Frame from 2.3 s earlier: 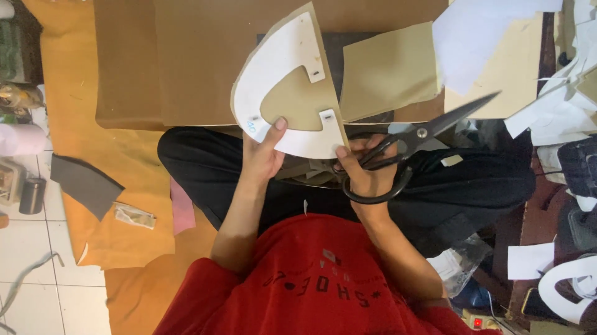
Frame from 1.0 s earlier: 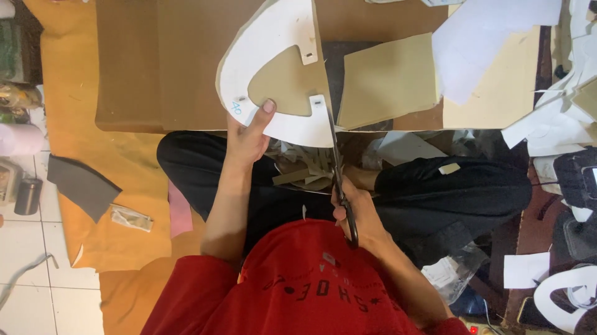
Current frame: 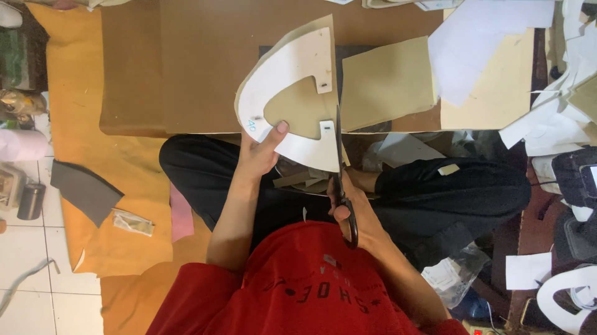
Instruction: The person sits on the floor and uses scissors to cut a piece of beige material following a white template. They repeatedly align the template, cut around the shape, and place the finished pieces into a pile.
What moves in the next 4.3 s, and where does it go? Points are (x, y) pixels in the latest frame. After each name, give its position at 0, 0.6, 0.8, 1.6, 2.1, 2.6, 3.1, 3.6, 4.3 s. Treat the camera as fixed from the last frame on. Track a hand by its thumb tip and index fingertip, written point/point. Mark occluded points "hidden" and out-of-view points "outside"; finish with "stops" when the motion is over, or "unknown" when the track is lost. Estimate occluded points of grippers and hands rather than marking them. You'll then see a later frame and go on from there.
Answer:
white U-shaped template: (256, 98) (266, 105) (270, 116) (269, 120) (281, 131) (279, 135) (246, 105) (242, 95) (261, 89)
large black scissors: (340, 186) (348, 178) (349, 175) (345, 175) (356, 164) (353, 160) (352, 87) (327, 73) (310, 59)
rounded beige material piece: (295, 104) (305, 117) (309, 124) (305, 131) (318, 146) (315, 148) (275, 109) (274, 96) (290, 91)
left hand: (284, 122)/(273, 90) (295, 134)/(287, 104) (299, 140)/(290, 108) (297, 147)/(289, 116) (307, 158)/(302, 128) (303, 156)/(300, 130) (265, 125)/(264, 107) (266, 115)/(263, 98) (255, 105)/(280, 90)
right hand: (341, 214)/(325, 196) (347, 211)/(326, 193) (348, 204)/(329, 167) (347, 204)/(329, 156) (338, 177)/(338, 143) (347, 184)/(333, 159) (342, 108)/(360, 110) (335, 95)/(348, 77) (292, 135)/(288, 116)

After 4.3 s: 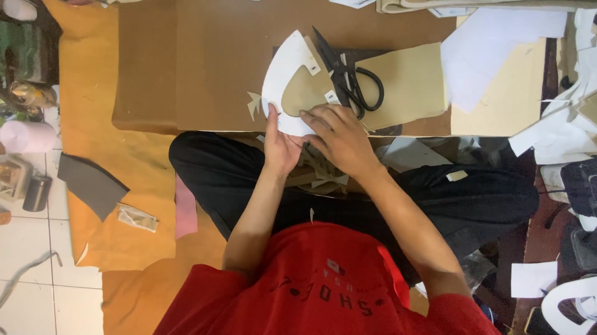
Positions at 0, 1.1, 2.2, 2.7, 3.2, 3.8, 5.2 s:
white U-shaped template: (274, 88) (287, 25) (266, 54) stops
large black scissors: (345, 74) (345, 74) (345, 74) (345, 74) (345, 74) (342, 68) (476, 68)
rounded beige material piece: (303, 91) (259, 99) (311, 127) outside outside hidden hidden
curved white scrap: (333, 90) (333, 90) (333, 90) (333, 90) (333, 90) (332, 104) (266, 111)
left hand: (269, 104)/(293, 90) (238, 112)/(249, 92) (288, 116)/(291, 99) outside outside (329, 93)/(326, 74) (320, 131)/(310, 87)
right hand: (303, 134)/(301, 116) (294, 73)/(293, 48) (323, 95)/(324, 88) (359, 50)/(365, 37) (361, 72)/(362, 65) (347, 98)/(361, 82) (468, 84)/(494, 77)

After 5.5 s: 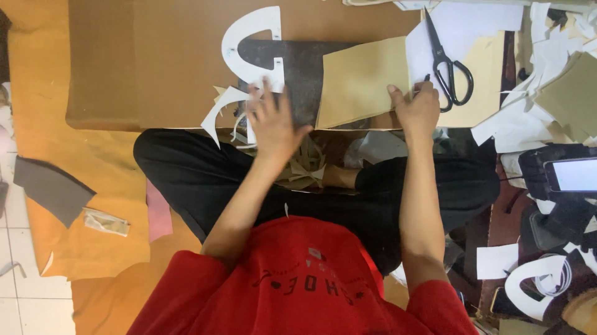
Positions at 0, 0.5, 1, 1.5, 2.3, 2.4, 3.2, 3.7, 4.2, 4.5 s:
white U-shaped template: (230, 48) (230, 48) (230, 48) (230, 48) (230, 48) (230, 48) (230, 48) (230, 48) (229, 49) (202, 34)
beige material sheet: (364, 82) (358, 82) (359, 82) (319, 81) stops
curved white scrap: (218, 112) (256, 138) (222, 147) stops
left hand: (309, 131)/(285, 88) (254, 167)/(251, 169) (331, 96)/(310, 90) (288, 101)/(274, 79) (287, 102)/(285, 101) (284, 101)/(281, 93) (285, 104)/(288, 77) (286, 101)/(281, 84) (247, 65)/(223, 67) (191, 22)/(181, 19)
right hand: (392, 89)/(415, 90) (383, 86)/(407, 86) (386, 93)/(405, 90) (364, 88)/(399, 70) (346, 77)/(355, 69) (347, 79)/(361, 72) (420, 68)/(433, 39) (318, 100)/(327, 66) (326, 102)/(331, 69) (330, 97)/(339, 64)

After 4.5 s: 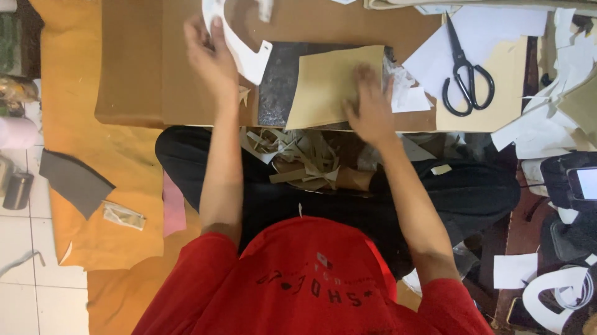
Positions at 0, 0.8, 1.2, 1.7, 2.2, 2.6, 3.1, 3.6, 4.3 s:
white U-shaped template: (229, 37) (328, 66) (328, 67) (330, 67) (331, 68) (329, 67) (330, 65) (308, 59) (306, 64)
beige material sheet: (336, 87) (336, 89) (336, 89) (336, 89) (336, 87) (336, 87) (336, 86) (310, 83) (309, 85)
left hand: (219, 25)/(208, 23) (299, 97)/(297, 90) (299, 103)/(297, 90) (298, 102)/(294, 89) (322, 134)/(311, 90) (303, 116)/(284, 110) (301, 116)/(288, 109) (276, 99)/(259, 80) (340, 134)/(338, 102)
right hand: (349, 99)/(359, 67) (357, 84)/(363, 77) (356, 88)/(363, 80) (366, 87)/(364, 79) (387, 104)/(404, 102) (378, 108)/(391, 112) (371, 109)/(379, 109) (365, 114)/(379, 104) (462, 94)/(474, 78)

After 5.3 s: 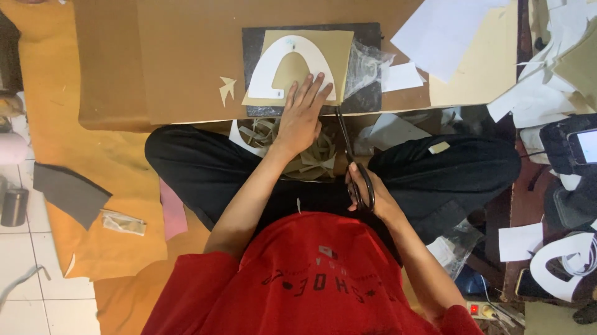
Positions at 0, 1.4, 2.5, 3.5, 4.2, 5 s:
white U-shaped template: (293, 45) (296, 45) (299, 49) (310, 58) (319, 66) (324, 68)
large black scissors: (353, 163) (343, 146) (344, 141) (344, 135) stops
beige material sheet: (298, 68) (300, 70) (301, 74) (304, 82) (306, 87) (307, 90)
left hand: (314, 118)/(330, 85) (330, 89)/(323, 81) (331, 96)/(321, 85) (328, 109)/(318, 90) (324, 119)/(319, 99) (307, 101)/(285, 77)
right hand: (349, 162)/(345, 184) (333, 148)/(332, 163) (337, 138)/(330, 170) (341, 135)/(333, 169) (349, 127)/(337, 167) (348, 141)/(339, 170)

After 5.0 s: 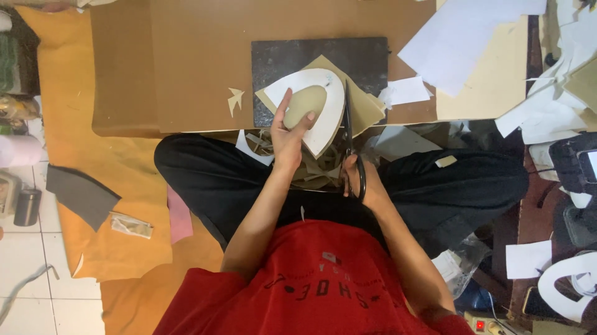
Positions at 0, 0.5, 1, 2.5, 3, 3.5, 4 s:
white U-shaped template: (329, 82) (336, 86) (335, 90) (331, 148) (337, 138) (334, 113) (333, 142)
large black scissors: (351, 144) (356, 153) (357, 158) (358, 165) (364, 153) (377, 89) (381, 92)
beige material sheet: (312, 102) (309, 105) (304, 102) (303, 123) (309, 108) (308, 84) (311, 117)
beige offcut with curved edge: hidden hidden hidden hidden hidden (402, 59) (400, 76)
left hand: (312, 114)/(290, 90) (314, 124)/(286, 92) (307, 120)/(282, 82) (293, 143)/(305, 101) (300, 127)/(317, 88) (298, 100)/(318, 60) (324, 101)/(333, 86)
right hand: (352, 154)/(343, 181) (356, 163)/(337, 169) (342, 172)/(347, 189) (365, 193)/(340, 173) (364, 170)/(350, 164) (376, 99)/(363, 112) (340, 117)/(358, 113)

